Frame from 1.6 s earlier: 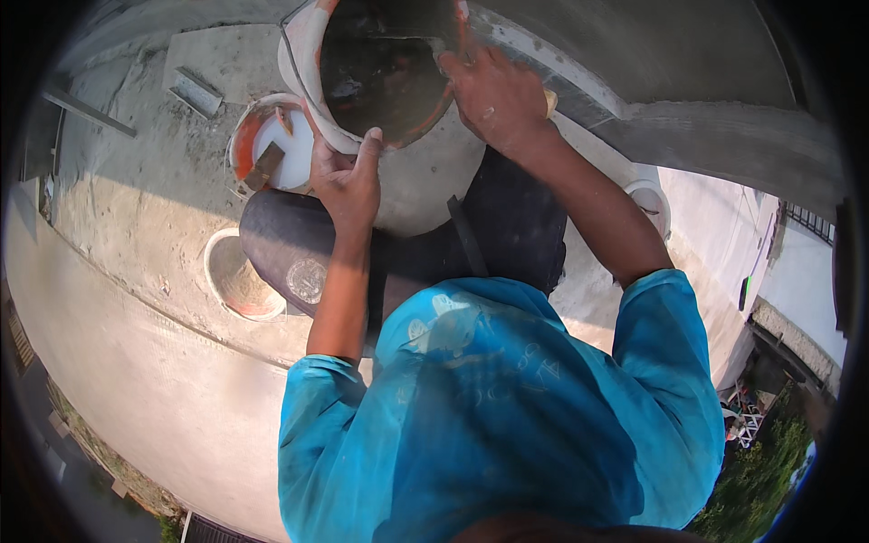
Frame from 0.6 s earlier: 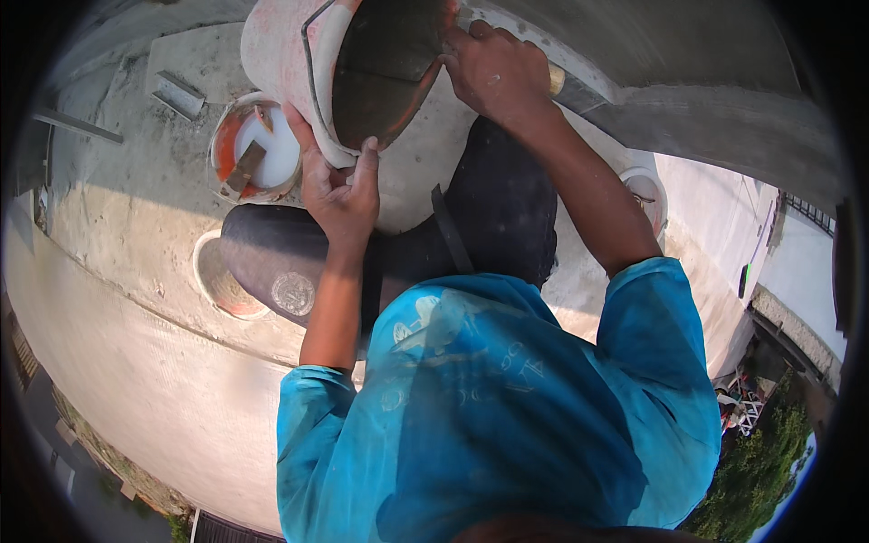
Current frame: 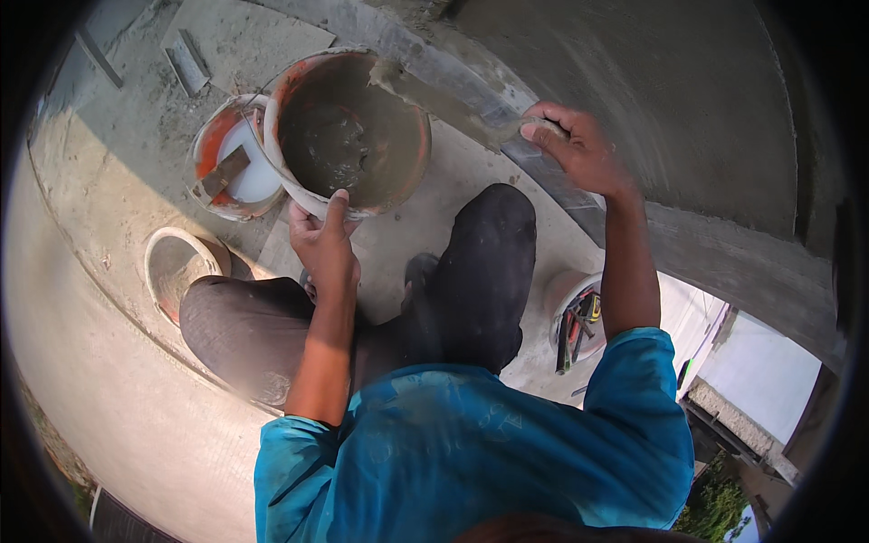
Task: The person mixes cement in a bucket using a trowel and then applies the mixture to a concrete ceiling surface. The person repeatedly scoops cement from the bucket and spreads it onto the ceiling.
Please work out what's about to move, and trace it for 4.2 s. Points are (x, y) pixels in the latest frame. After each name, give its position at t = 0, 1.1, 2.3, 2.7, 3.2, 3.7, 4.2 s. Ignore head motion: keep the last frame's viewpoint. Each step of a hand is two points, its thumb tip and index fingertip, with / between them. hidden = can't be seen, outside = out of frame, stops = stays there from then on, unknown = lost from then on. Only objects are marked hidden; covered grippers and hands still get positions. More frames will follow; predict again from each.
orange cement-stained bucket with wire handle: (348, 133) (354, 131) (368, 133) (370, 121) (374, 112) (355, 83) outside
steel trowel with wooden handle: (462, 111) (465, 47) (487, 62) (512, 31) (506, 97) (399, 96) outside
left hand: (340, 190)/(322, 180) (351, 194)/(333, 183) (358, 192)/(340, 178) (360, 183)/(341, 167) (357, 171)/(339, 152) (341, 168)/(314, 130) (305, 263)/(225, 85)
right hand: (523, 129)/(521, 124) (492, 80)/(508, 65) (514, 90)/(531, 84) (541, 74)/(557, 71) (535, 155)/(539, 132) (442, 143)/(430, 117) (759, 135)/(746, 79)

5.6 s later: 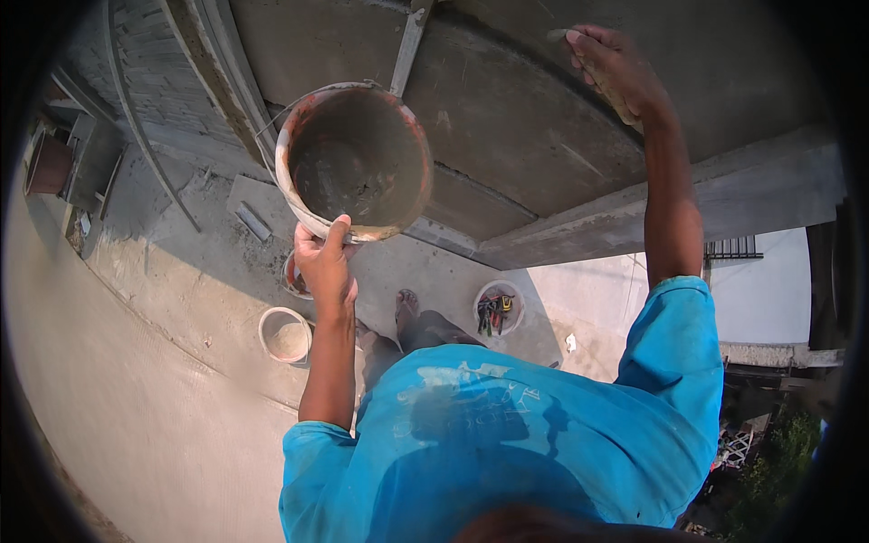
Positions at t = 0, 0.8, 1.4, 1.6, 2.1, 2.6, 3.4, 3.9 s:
orange cement-stained bucket with wire handle: (354, 162) (385, 146) (365, 139) (363, 143) (379, 129) (382, 116) (365, 147) (363, 151)
steel trowel with wooden handle: (568, 38) (442, 145) (534, 52) outside (440, 126) (471, 87) (494, 48) outside
left hand: (346, 223)/(330, 214) (410, 234)/(392, 218) (352, 199)/(336, 197) (355, 200)/(338, 196) (402, 221)/(390, 208) (379, 176)/(360, 167) (355, 202)/(342, 202) (353, 205)/(340, 201)
right hand: (577, 47)/(572, 58) (471, 165)/(475, 141) (594, 70)/(573, 75) outside/(615, 8) (467, 153)/(476, 143) (549, 109)/(559, 95) (534, 46)/(544, 35) (575, 2)/(593, 0)

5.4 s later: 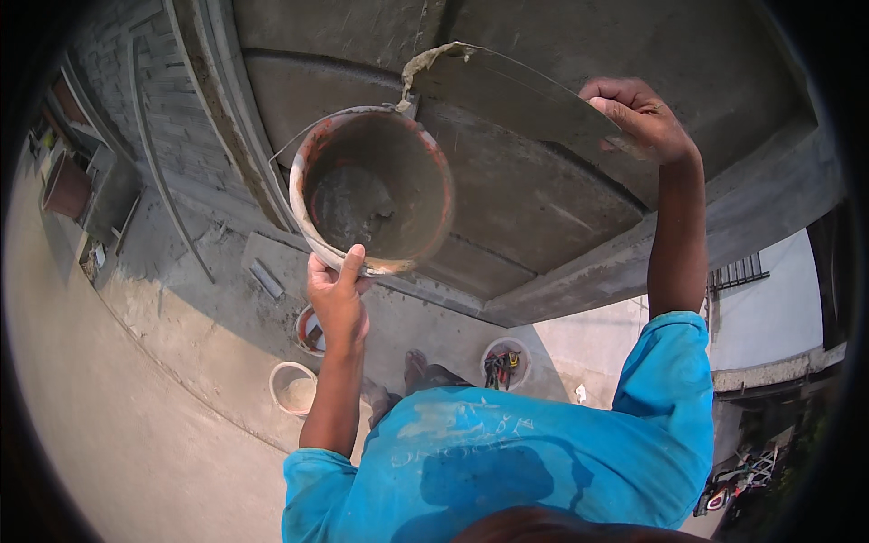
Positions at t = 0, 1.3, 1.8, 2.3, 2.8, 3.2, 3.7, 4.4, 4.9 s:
steel trowel with wooden handle: (530, 102) (507, 75) (518, 44) (567, 13) (573, 57) (508, 60) (533, 48) (420, 231) (423, 185)
left hand: (358, 245)/(344, 241) (373, 240)/(359, 233) (367, 242)/(354, 237) (360, 245)/(347, 237) (329, 247)/(319, 237) (330, 248)/(321, 236) (341, 248)/(331, 236) (356, 251)/(347, 229) (382, 269)/(368, 255)
right hand: (587, 96)/(580, 114) (555, 100)/(565, 84) (568, 57)/(577, 49) (608, 47)/(615, 42) (559, 94)/(541, 87) (565, 101)/(576, 102) (557, 73)/(554, 80) (463, 232)/(476, 222) (435, 213)/(444, 210)

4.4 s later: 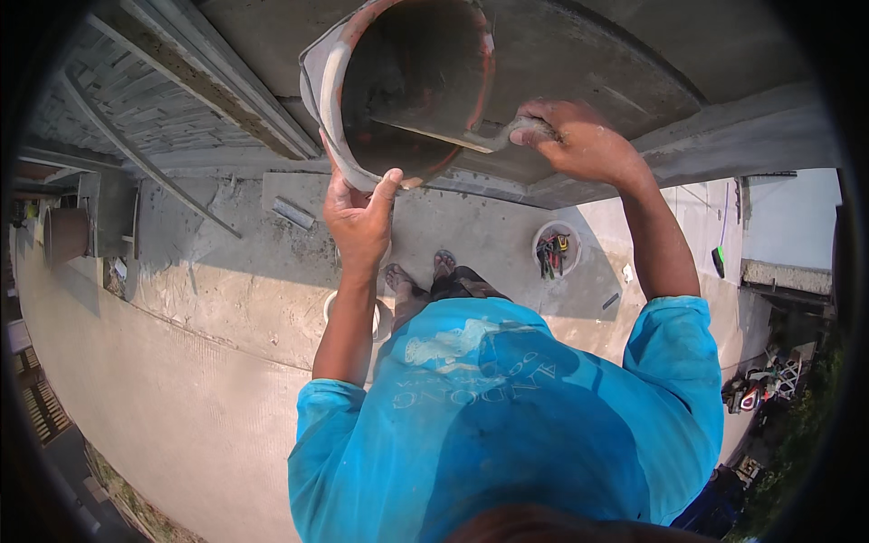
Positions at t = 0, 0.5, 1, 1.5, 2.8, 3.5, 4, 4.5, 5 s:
orange cement-stained bucket with wire handle: (401, 92) (392, 97) (416, 61) (406, 77) (411, 49) (401, 69) (402, 81) (404, 37) (416, 42)
steel trowel with wooden handle: (462, 137) (454, 85) (483, 45) outside (493, 13) (554, 11) (462, 77) (490, 11) outside
left hand: (394, 176)/(376, 154) (429, 190)/(409, 177) (414, 137)/(390, 134) (393, 152)/(374, 148) (406, 130)/(381, 126) (396, 151)/(375, 146) (434, 176)/(419, 163) (386, 120)/(365, 112) (398, 119)/(380, 112)
right hand: (515, 133)/(523, 119) (476, 115)/(482, 110) (552, 76)/(558, 66) outside (570, 50)/(566, 38) (595, 34)/(585, 43) (487, 93)/(498, 80) (577, 49)/(580, 35) outside

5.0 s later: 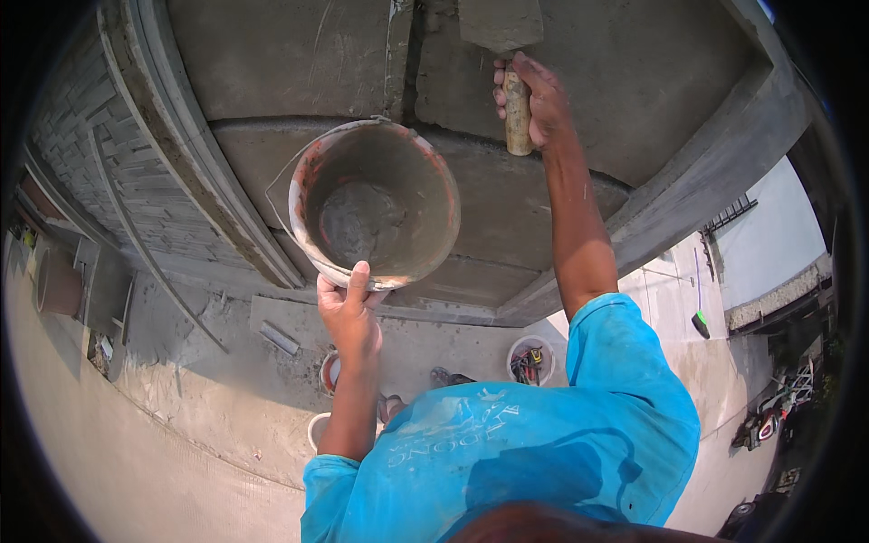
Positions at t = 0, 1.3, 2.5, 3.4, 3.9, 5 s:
orange cement-stained bucket with wire handle: (375, 204) (375, 223) (371, 229) (375, 234) (349, 240) (324, 256)
steel trowel with wooden handle: (505, 38) outside (541, 67) outside (422, 252) (427, 285)
left hand: (362, 267)/(350, 260) (360, 276)/(349, 273) (346, 280)/(335, 274) (349, 287)/(339, 281) (341, 286)/(327, 279) (344, 295)/(328, 293)
right hand: (527, 63)/(509, 69) outside (585, 70)/(599, 60) outside/(591, 1) (451, 268)/(442, 292) (474, 272)/(475, 260)

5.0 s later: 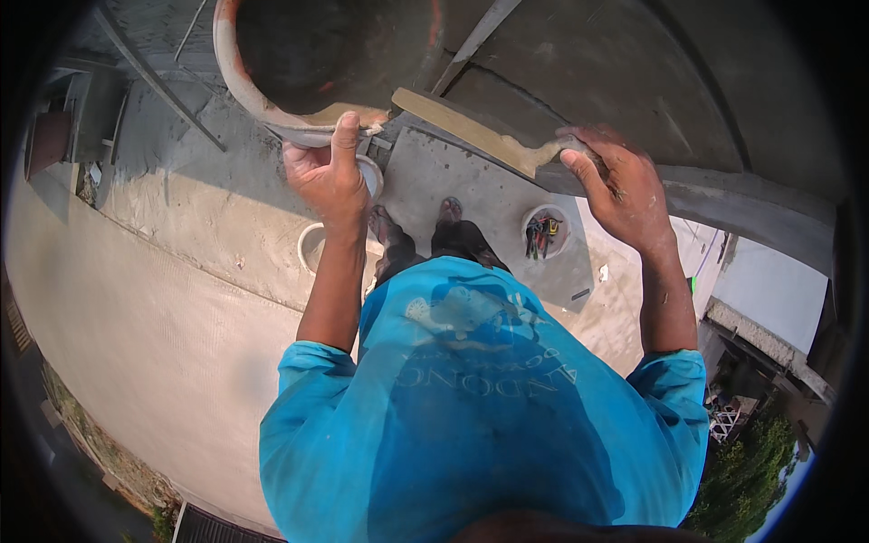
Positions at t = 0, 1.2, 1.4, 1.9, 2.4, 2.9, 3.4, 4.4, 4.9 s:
orange cement-stained bucket with wire handle: (329, 54) outside outside outside (459, 14) outside outside (475, 2) (465, 6)
steel trowel with wooden handle: (489, 138) hidden hidden (700, 3) (539, 30) outside hidden hidden hidden
left hand: (349, 120)/(323, 113) (337, 123)/(315, 110) (329, 131)/(304, 114) (370, 128)/(347, 106) (460, 155)/(443, 129) (441, 77)/(411, 56) (394, 84)/(372, 67) (403, 84)/(390, 70) (396, 89)/(380, 70)

